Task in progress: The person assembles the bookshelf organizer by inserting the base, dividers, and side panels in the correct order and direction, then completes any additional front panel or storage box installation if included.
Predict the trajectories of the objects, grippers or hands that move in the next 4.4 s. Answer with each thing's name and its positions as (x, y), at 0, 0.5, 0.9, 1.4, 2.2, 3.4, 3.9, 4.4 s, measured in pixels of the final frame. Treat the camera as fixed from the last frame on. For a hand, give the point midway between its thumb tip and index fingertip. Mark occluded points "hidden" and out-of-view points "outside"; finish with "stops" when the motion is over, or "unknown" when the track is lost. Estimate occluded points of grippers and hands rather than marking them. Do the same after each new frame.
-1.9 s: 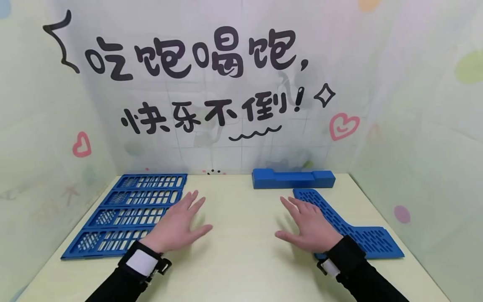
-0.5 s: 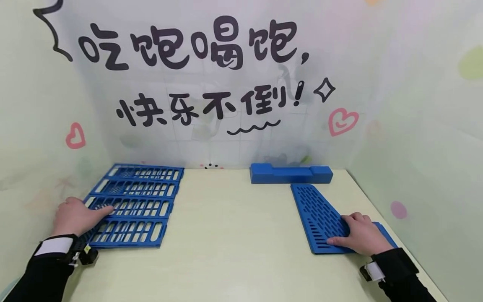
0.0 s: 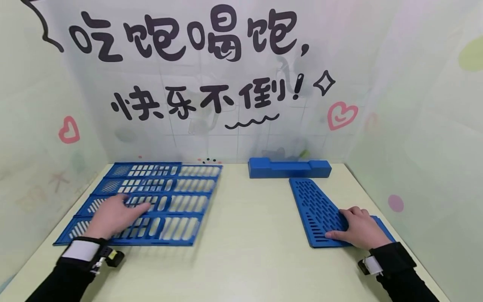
blue slotted base panel: (172, 199) (216, 218) (217, 219) (229, 227) (235, 232) stops
blue L-shaped divider: (328, 216) (328, 216) (329, 215) (332, 211) (299, 163) (291, 166) (287, 165) (280, 163)
left hand: (131, 199) (179, 224) (203, 219) (219, 236) stops
right hand: (326, 222) (327, 222) (331, 225) (334, 224) (305, 172) (296, 172) (295, 171) (288, 170)

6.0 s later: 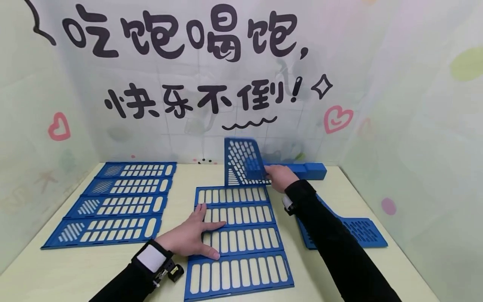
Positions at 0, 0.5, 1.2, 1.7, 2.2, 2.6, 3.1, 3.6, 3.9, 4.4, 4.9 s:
blue L-shaped divider: (245, 168) (246, 164) (216, 171) (225, 157) stops
blue L-shaped divider: (332, 221) (332, 221) (332, 221) (332, 221) (332, 221) (323, 208) (319, 189) (298, 176) (296, 177) stops
right hand: (259, 173) (275, 174) (249, 178) (280, 177) (322, 225) (326, 225) (322, 200) (304, 190) (301, 190) stops

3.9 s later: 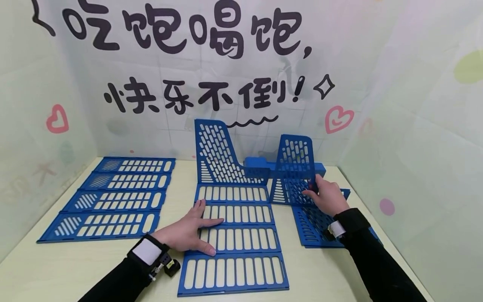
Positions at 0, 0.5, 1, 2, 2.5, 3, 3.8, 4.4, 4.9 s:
blue L-shaped divider: (296, 179) (296, 182) (293, 182) (280, 179) (282, 182) (264, 184) (239, 184) (219, 182) (223, 177)
left hand: (213, 235) (213, 235) (195, 218) (194, 228) (195, 225) (195, 218) (195, 218) (195, 220) (194, 216)
right hand: (301, 191) (301, 191) (299, 192) (285, 186) (288, 190) (273, 194) (250, 193) (233, 189) (264, 195)

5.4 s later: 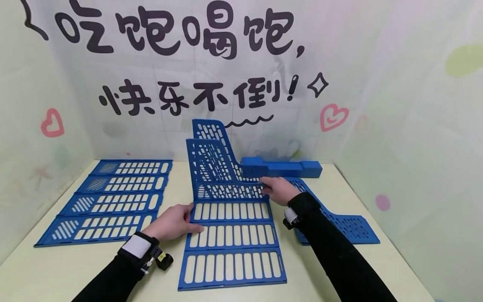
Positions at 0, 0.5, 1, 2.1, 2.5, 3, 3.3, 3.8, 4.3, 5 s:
blue L-shaped divider: (328, 216) (328, 216) (315, 213) (318, 206) (314, 207) (311, 210) (316, 203) (314, 187) (296, 187) (295, 190)

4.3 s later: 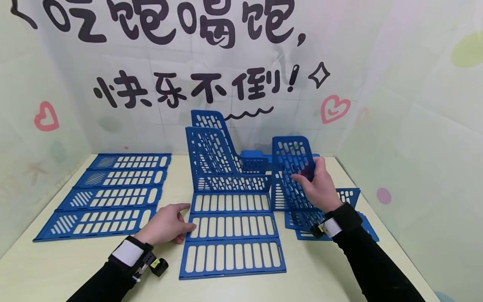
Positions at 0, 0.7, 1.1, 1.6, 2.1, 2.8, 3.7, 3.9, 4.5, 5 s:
blue L-shaped divider: (297, 180) (295, 184) (287, 184) (291, 188) (254, 193) (243, 193) (206, 190) (207, 184) stops
blue L-shaped divider: (304, 218) (304, 218) (304, 218) (304, 218) (304, 218) (304, 218) (304, 218) (304, 218) (316, 210) (315, 209)
right hand: (294, 171) (293, 175) (283, 176) (296, 199) (264, 202) (265, 203) (241, 190) (295, 184) (317, 217) (314, 217)

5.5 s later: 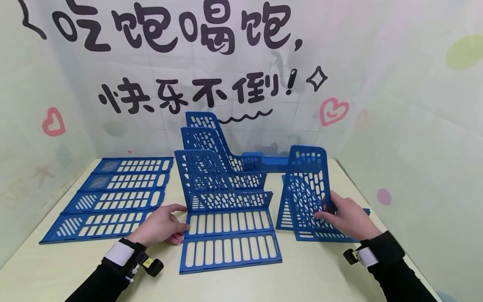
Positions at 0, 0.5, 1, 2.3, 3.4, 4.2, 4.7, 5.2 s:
blue L-shaped divider: (309, 199) (303, 197) (304, 201) (248, 210) (209, 216) (212, 211) stops
blue L-shaped divider: (315, 230) (315, 230) (315, 230) (315, 230) (315, 230) (310, 215) (328, 209) (319, 228)
left hand: (182, 218) (181, 221) (181, 222) (184, 226) (184, 223) (189, 237) stops
right hand: (313, 212) (307, 212) (309, 217) (258, 222) (226, 221) (313, 229) (323, 226) (319, 240)

